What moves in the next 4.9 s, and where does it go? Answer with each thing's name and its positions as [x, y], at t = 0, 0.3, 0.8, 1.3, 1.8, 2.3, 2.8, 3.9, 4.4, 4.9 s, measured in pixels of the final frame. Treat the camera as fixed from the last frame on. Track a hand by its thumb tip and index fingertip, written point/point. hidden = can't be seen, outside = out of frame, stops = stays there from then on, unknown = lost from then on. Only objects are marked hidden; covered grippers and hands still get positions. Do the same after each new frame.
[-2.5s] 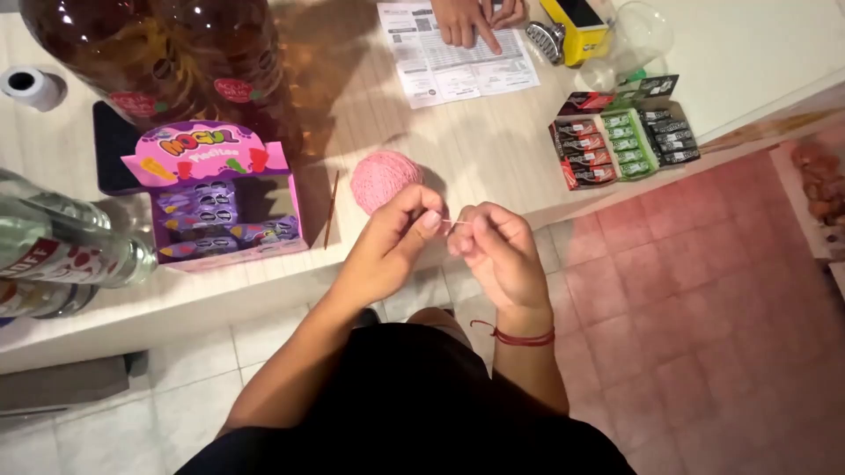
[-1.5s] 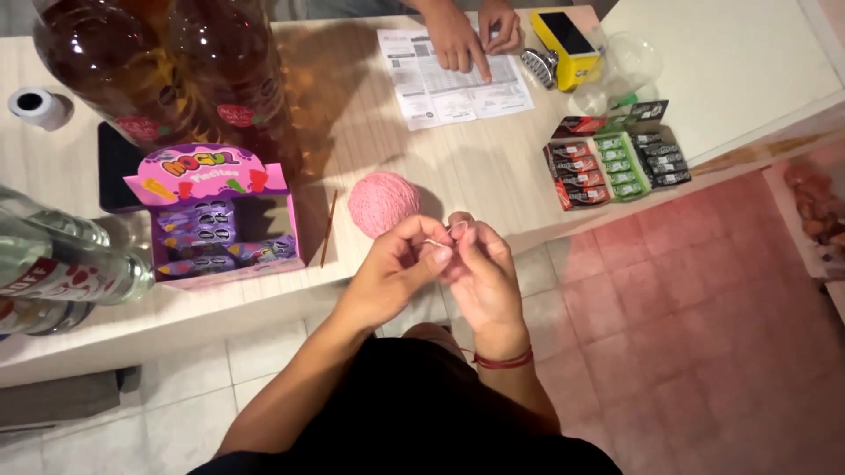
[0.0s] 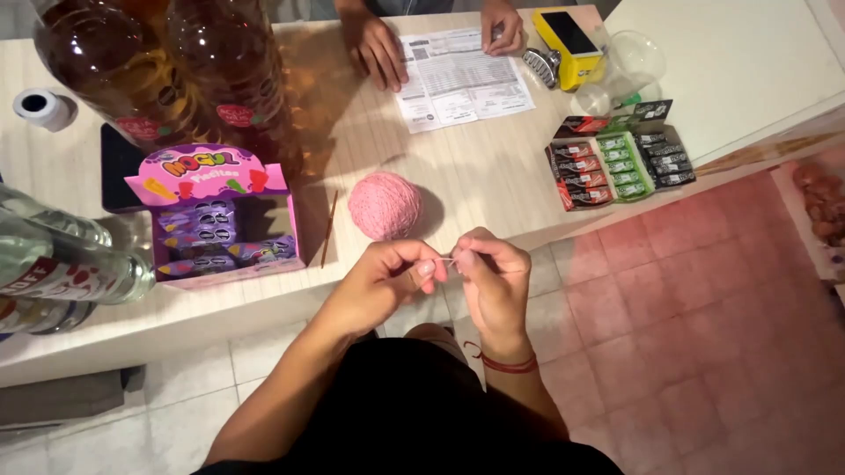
pink yarn strand: [445, 259] [444, 254] [446, 243] [450, 240] [445, 237] [435, 253] [445, 253] [445, 246] [442, 240] [437, 236]
left hand: [437, 262]/[443, 275] [428, 263]/[445, 262] [420, 261]/[443, 247] [416, 260]/[440, 229] [409, 253]/[433, 230] [415, 259]/[443, 236] [426, 260]/[452, 227] [431, 253]/[427, 274] [431, 235]/[432, 249] [428, 230]/[433, 239]
right hand: [463, 252]/[465, 240] [452, 249]/[450, 241] [458, 248]/[451, 240] [464, 247]/[465, 228] [463, 234]/[460, 240] [445, 250]/[437, 251] [455, 253]/[451, 255] [457, 227]/[455, 237] [452, 234]/[447, 241] [446, 230]/[444, 237]

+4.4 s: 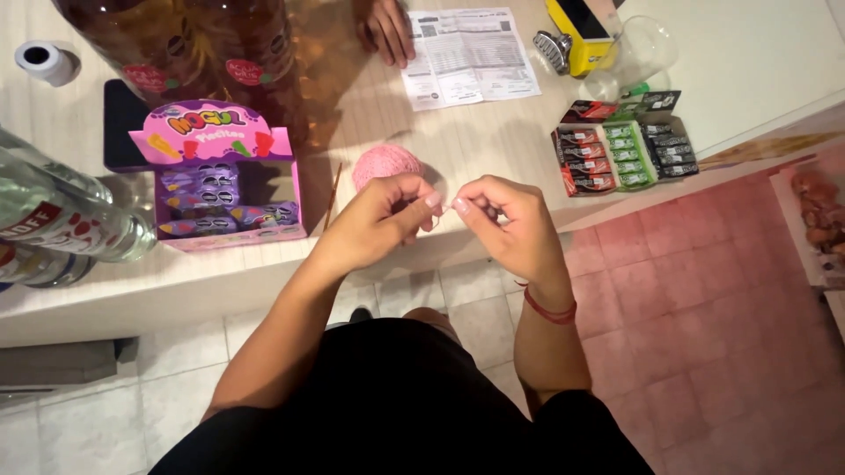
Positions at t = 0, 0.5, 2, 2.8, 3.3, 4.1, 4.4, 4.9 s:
pink yarn strand: [448, 207] [442, 203] [446, 217] [448, 196] [442, 201] [442, 189] [443, 192] [455, 200]
left hand: [437, 201]/[437, 217] [435, 196]/[439, 206] [448, 227]/[456, 211] [423, 197]/[428, 210] [404, 195]/[409, 209] [413, 195]/[423, 204] [409, 194]/[423, 200] [413, 205]/[419, 196]
right hand: [458, 200]/[453, 207] [452, 198]/[450, 205] [451, 221]/[445, 215] [487, 191]/[479, 193] [503, 191]/[501, 187] [469, 206]/[508, 157] [489, 192]/[518, 155] [489, 203]/[521, 163]

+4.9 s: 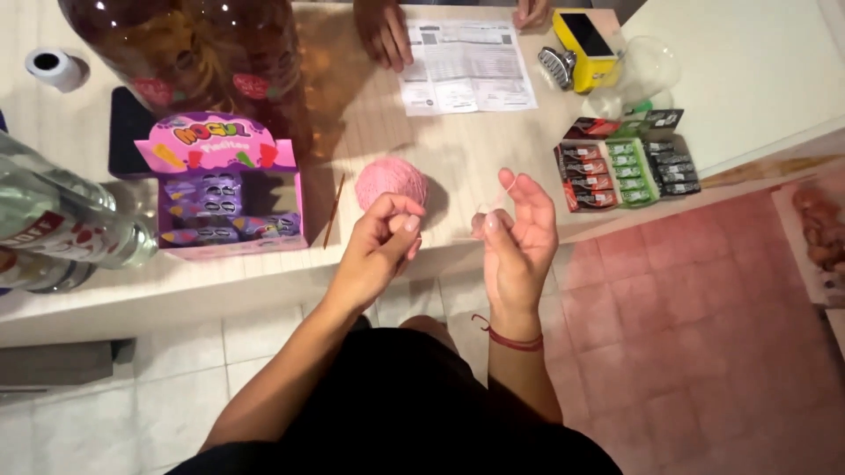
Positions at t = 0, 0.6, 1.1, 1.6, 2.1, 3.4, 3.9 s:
pink yarn strand: [457, 215] [468, 247] [454, 228] [449, 224] [449, 218] [466, 194] [466, 225]
left hand: [414, 219]/[421, 210] [440, 280]/[441, 271] [449, 243]/[437, 220] [445, 231]/[441, 232] [436, 222]/[441, 221] [463, 200]/[463, 198] [453, 225]/[451, 216]
right hand: [491, 219]/[524, 180] [504, 213]/[529, 183] [474, 225]/[471, 212] [464, 230]/[459, 210] [457, 217]/[461, 201] [472, 196]/[477, 184] [477, 226]/[490, 219]

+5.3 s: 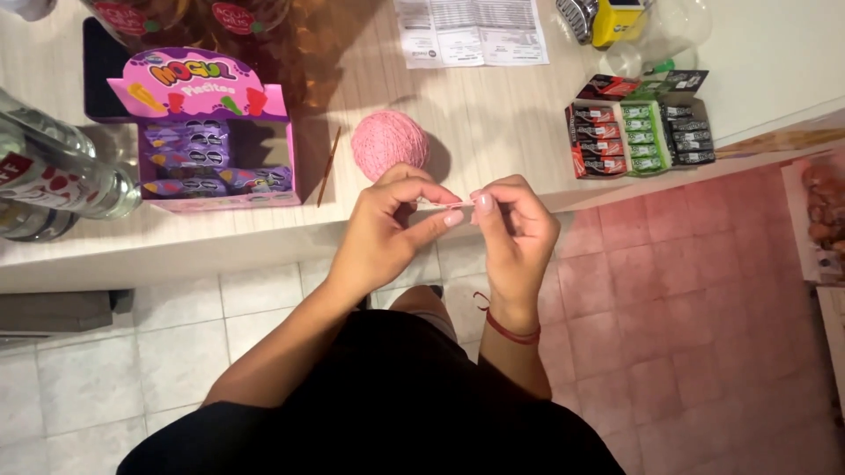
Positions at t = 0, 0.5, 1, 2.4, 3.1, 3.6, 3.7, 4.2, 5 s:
pink yarn strand: [463, 203] [470, 204] [469, 202] [464, 204] [456, 203] [446, 208] [445, 207] [442, 207] [434, 207]
left hand: [460, 221]/[456, 202] [460, 215]/[456, 205] [455, 210]/[449, 203] [449, 216]/[442, 208] [435, 209]/[435, 202] [440, 212]/[440, 210] [437, 209]/[438, 210] [429, 207]/[431, 211] [401, 190]/[403, 195]
right hand: [481, 191]/[473, 200] [491, 187]/[481, 194] [494, 184]/[487, 192] [497, 185]/[490, 197] [491, 189]/[480, 198] [451, 214]/[456, 202] [451, 215]/[459, 205] [453, 213]/[473, 202] [460, 209]/[485, 189]

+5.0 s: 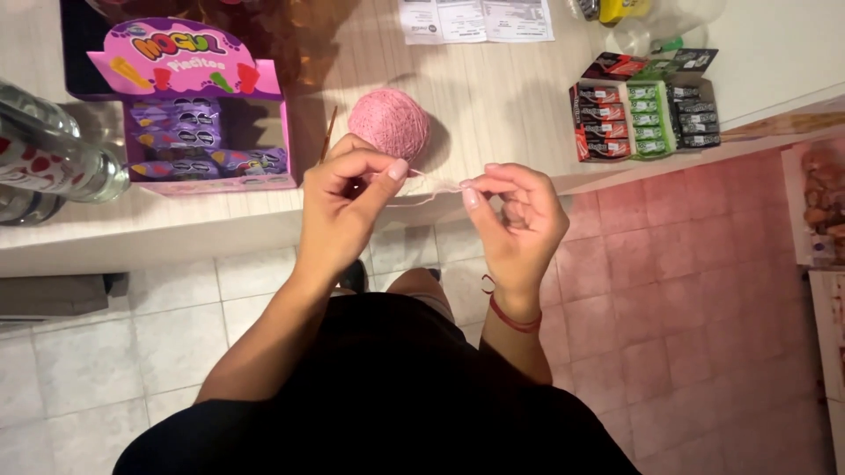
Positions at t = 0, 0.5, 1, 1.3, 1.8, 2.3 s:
left hand: [404, 169]/[407, 174] [401, 165]/[405, 176] [428, 196]/[427, 178] [427, 191]/[424, 195] [428, 192]/[423, 187] [434, 195]/[431, 191]
right hand: [465, 189]/[492, 168] [479, 180]/[484, 166] [471, 181]/[475, 165] [471, 183]/[465, 167] [443, 195]/[460, 161] [450, 191]/[468, 168]

